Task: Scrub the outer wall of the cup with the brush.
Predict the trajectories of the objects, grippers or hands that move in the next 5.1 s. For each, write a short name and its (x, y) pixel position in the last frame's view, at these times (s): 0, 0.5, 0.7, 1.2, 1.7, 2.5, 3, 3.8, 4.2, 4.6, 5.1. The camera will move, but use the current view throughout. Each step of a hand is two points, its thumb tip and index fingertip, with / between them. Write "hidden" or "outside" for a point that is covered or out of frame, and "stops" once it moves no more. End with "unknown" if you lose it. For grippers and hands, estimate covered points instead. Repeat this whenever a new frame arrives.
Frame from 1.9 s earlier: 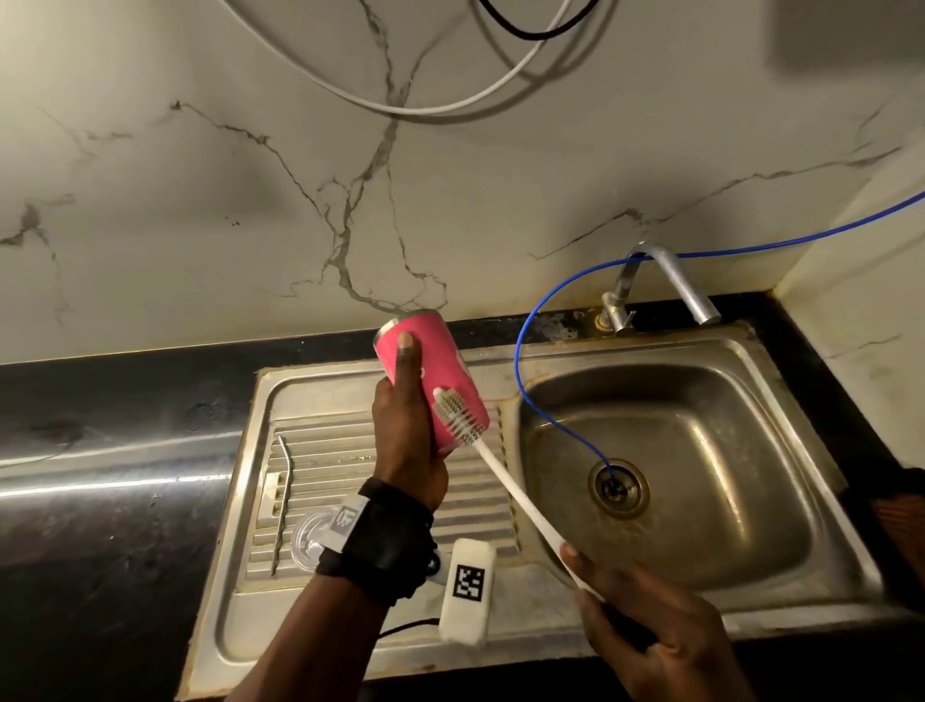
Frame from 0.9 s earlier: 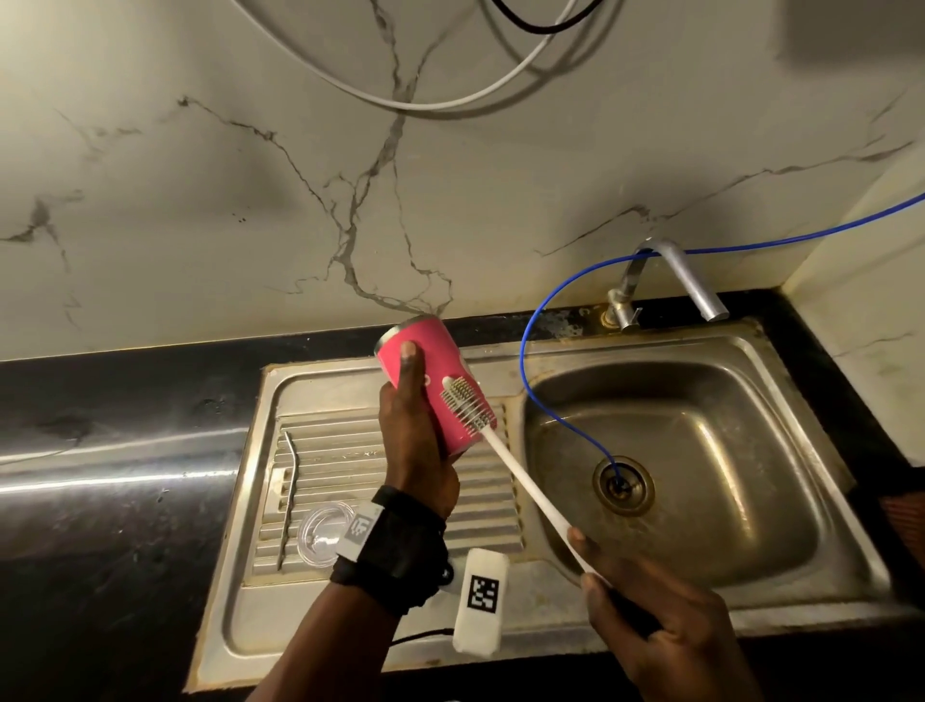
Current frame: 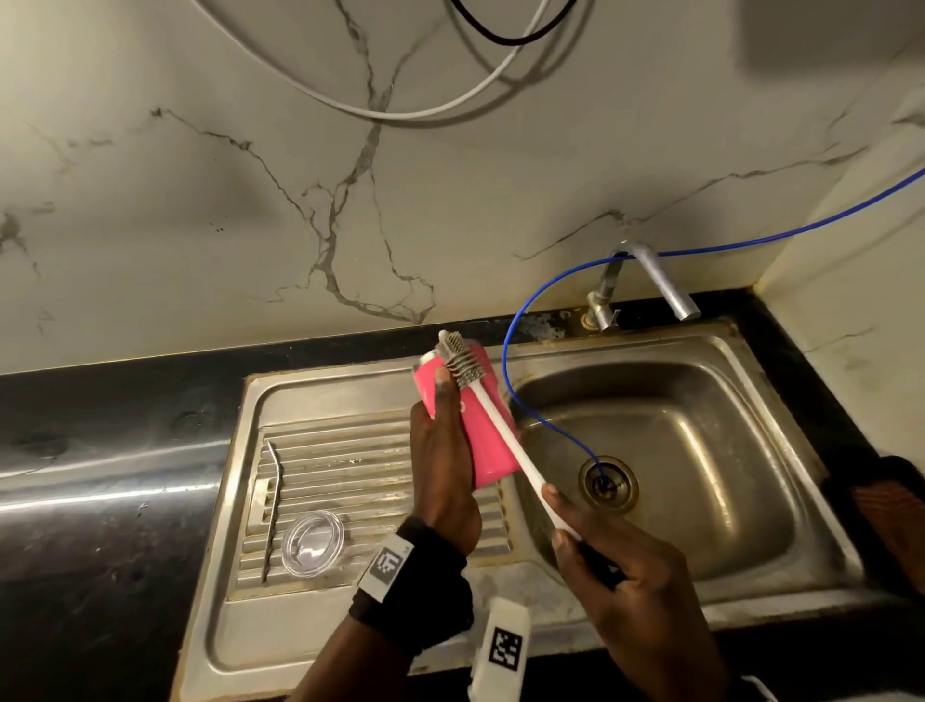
pink bear tumbler cup: (470, 414) (450, 399) (413, 386) (434, 393) (473, 421) (436, 383) (440, 393) (448, 380) (456, 373) (473, 381) (468, 323)
white long-handled bottle brush: (517, 452) (512, 470) (514, 509) (523, 478) (518, 442) (525, 467) (517, 451) (551, 465) (526, 463) (544, 488) (546, 423)
left hand: (444, 373)/(461, 392) (417, 362)/(441, 385) (378, 350)/(407, 368) (411, 352)/(433, 368) (439, 366)/(462, 389) (400, 333)/(419, 352) (404, 341)/(427, 363) (411, 329)/(431, 350) (410, 326)/(436, 346) (428, 324)/(457, 348) (436, 265)/(443, 298)
right hand: (555, 544)/(551, 486) (555, 566)/(544, 507) (573, 612)/(555, 558) (585, 576)/(576, 516) (555, 544)/(553, 487) (575, 576)/(572, 519) (559, 550)/(560, 502) (623, 587)/(602, 533) (589, 597)/(583, 541) (601, 625)/(590, 569) (600, 538)/(595, 484)

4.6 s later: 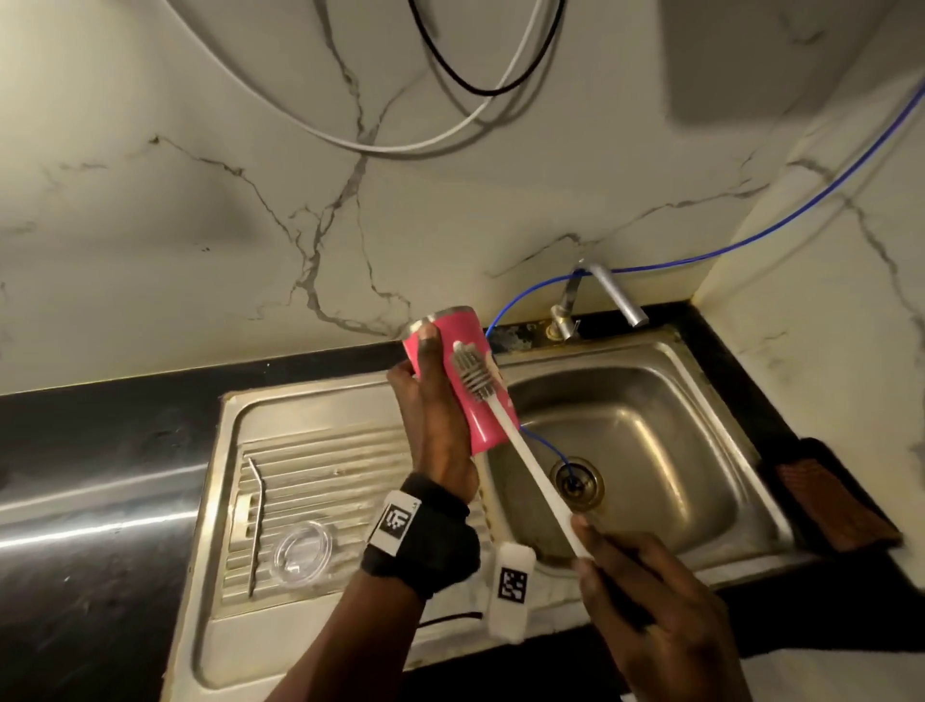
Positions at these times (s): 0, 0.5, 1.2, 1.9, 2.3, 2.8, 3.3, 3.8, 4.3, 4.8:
pink bear tumbler cup: (461, 381) (454, 330) (447, 324) (443, 325) (444, 333) (452, 336) (476, 360) (475, 359) (464, 352) (466, 353)
white long-handled bottle brush: (532, 465) (530, 410) (543, 428) (534, 446) (532, 441) (532, 421) (524, 385) (527, 393) (526, 389) (519, 388)
left hand: (424, 329)/(443, 353) (428, 278)/(429, 309) (421, 275)/(445, 298) (418, 279)/(424, 303) (416, 286)/(424, 310) (430, 295)/(443, 307) (443, 305)/(476, 312) (449, 299)/(473, 310) (431, 295)/(462, 306) (440, 297)/(455, 311)
right hand: (586, 573)/(574, 529) (581, 502)/(574, 458) (595, 522)/(586, 480) (591, 544)/(576, 502) (591, 537)/(578, 496) (587, 534)/(576, 480) (569, 493)/(566, 444) (575, 502)/(575, 455) (583, 489)/(573, 444) (574, 485)/(566, 432)

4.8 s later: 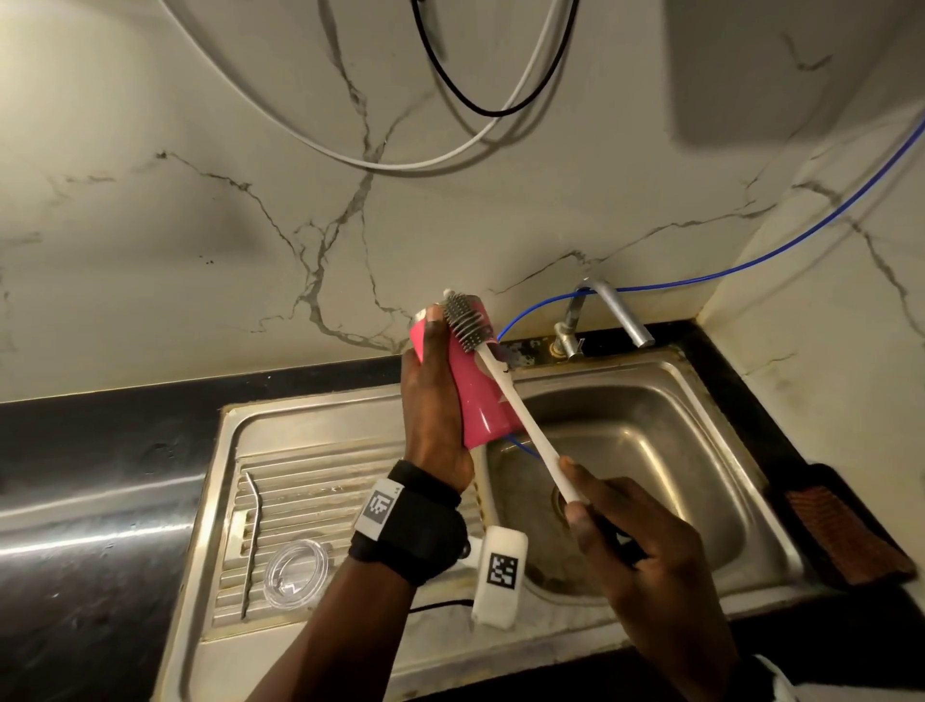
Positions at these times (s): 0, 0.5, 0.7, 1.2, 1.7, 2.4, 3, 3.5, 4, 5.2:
pink bear tumbler cup: (468, 373) (430, 361) (428, 361) (434, 362) (425, 352) (436, 361) (480, 389) (465, 381) (453, 368) (433, 360)
white long-handled bottle brush: (522, 412) (522, 471) (525, 474) (525, 459) (532, 463) (530, 450) (522, 406) (522, 417) (526, 430) (528, 468)
left hand: (443, 317)/(457, 330) (396, 312)/(416, 333) (394, 311)/(413, 332) (401, 316)/(418, 334) (386, 301)/(408, 321) (403, 314)/(435, 325) (440, 327)/(458, 351) (439, 318)/(446, 339) (422, 309)/(431, 327) (391, 311)/(410, 332)
right hand: (577, 514)/(570, 459) (583, 564)/(570, 515) (589, 564)/(575, 514) (580, 547)/(569, 499) (598, 560)/(580, 511) (608, 565)/(588, 514) (568, 511)/(564, 454) (570, 523)/(563, 467) (579, 532)/(574, 479) (584, 561)/(569, 512)

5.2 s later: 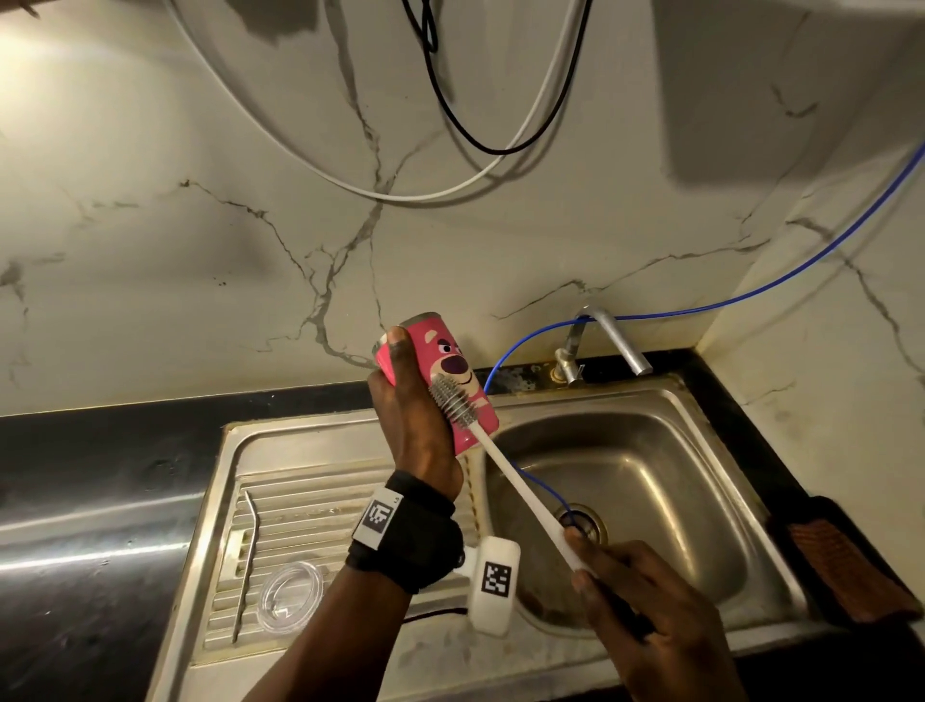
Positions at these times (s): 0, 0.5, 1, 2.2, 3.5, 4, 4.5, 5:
pink bear tumbler cup: (435, 384) (429, 376) (429, 373) (430, 363) (452, 388) (462, 395) (451, 393) (467, 396)
white long-handled bottle brush: (526, 492) (525, 489) (525, 480) (527, 487) (524, 477) (510, 453) (511, 445) (516, 424)
left hand: (396, 335)/(414, 355) (386, 329)/(410, 351) (386, 326)/(409, 346) (388, 315)/(407, 337) (410, 339)/(445, 349) (416, 336)/(450, 351) (412, 331)/(447, 354) (429, 330)/(463, 352)
right hand: (580, 588)/(566, 538) (581, 584)/(567, 538) (583, 576)/(569, 527) (586, 585)/(573, 540) (583, 579)/(568, 529) (558, 553)/(552, 500) (559, 541)/(550, 489) (560, 520)/(555, 469)

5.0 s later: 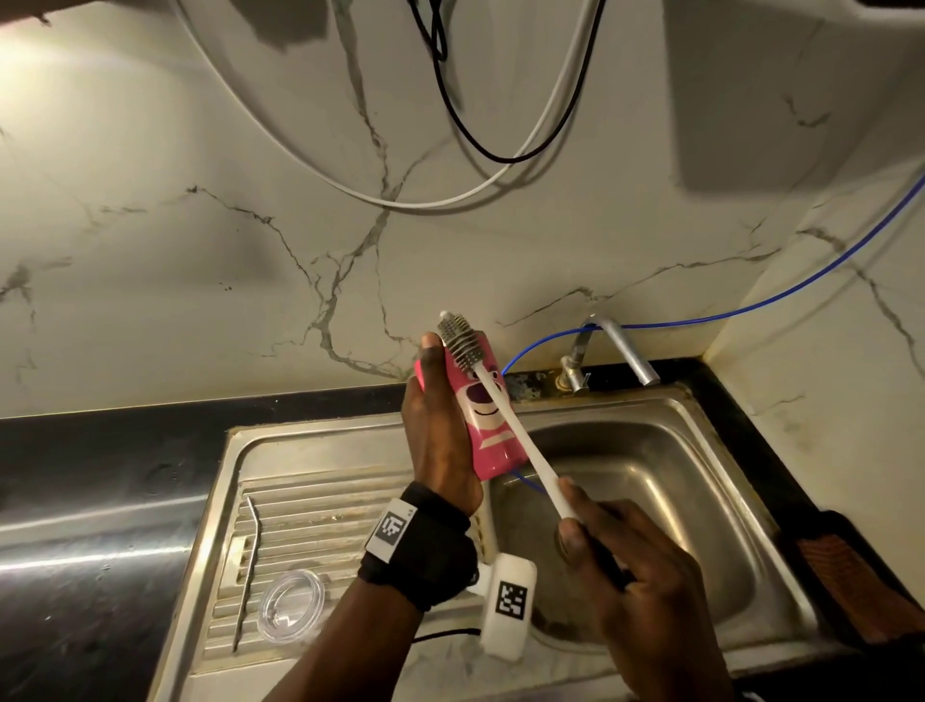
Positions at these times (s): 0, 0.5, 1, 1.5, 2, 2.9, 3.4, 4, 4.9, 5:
pink bear tumbler cup: (473, 407) (453, 390) (452, 393) (452, 390) (420, 373) (419, 374) (425, 380) (432, 382) (453, 394) (459, 399)
white long-handled bottle brush: (523, 437) (524, 452) (533, 461) (511, 470) (516, 521) (524, 523) (519, 517) (526, 499) (514, 480) (511, 473)
left hand: (435, 340)/(468, 361) (418, 329)/(452, 358) (413, 335)/(449, 359) (426, 335)/(435, 356) (379, 321)/(405, 345) (378, 324)/(403, 349) (388, 330)/(411, 355) (390, 333)/(414, 355) (412, 343)/(447, 354) (418, 343)/(449, 358)
right hand: (567, 537)/(562, 484) (572, 557)/(569, 505) (591, 568)/(579, 517) (556, 583)/(560, 526) (579, 637)/(569, 571) (588, 636)/(570, 576) (584, 639)/(570, 579) (586, 626)/(578, 563) (565, 613)/(557, 554) (565, 603)/(555, 545)

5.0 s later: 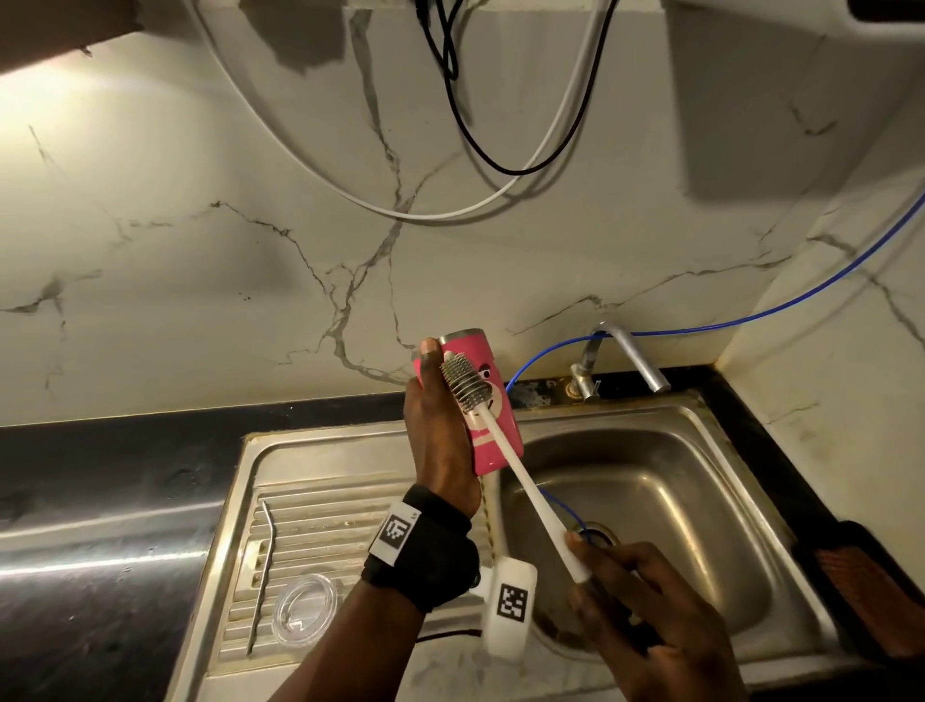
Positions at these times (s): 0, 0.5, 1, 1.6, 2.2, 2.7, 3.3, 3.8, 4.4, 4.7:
pink bear tumbler cup: (470, 404) (459, 392) (469, 405) (457, 389) (440, 382) (445, 385) (441, 387) (457, 388) (473, 404) (463, 394)
white long-handled bottle brush: (522, 476) (519, 471) (528, 459) (534, 459) (522, 506) (520, 482) (532, 506) (550, 475) (525, 473) (519, 477)
left hand: (430, 349)/(460, 364) (421, 335)/(439, 355) (436, 346)/(453, 365) (418, 340)/(453, 355) (391, 335)/(435, 348) (397, 335)/(438, 352) (393, 341)/(439, 352) (426, 330)/(442, 354) (432, 348)/(450, 365) (414, 335)/(439, 361)
right hand: (575, 604)/(565, 547) (575, 601)/(561, 541) (576, 583)/(572, 521) (589, 584)/(582, 525) (575, 658)/(558, 597) (581, 640)/(558, 575) (593, 644)/(574, 586) (604, 638)/(593, 553) (571, 598)/(565, 534) (567, 606)/(558, 544)

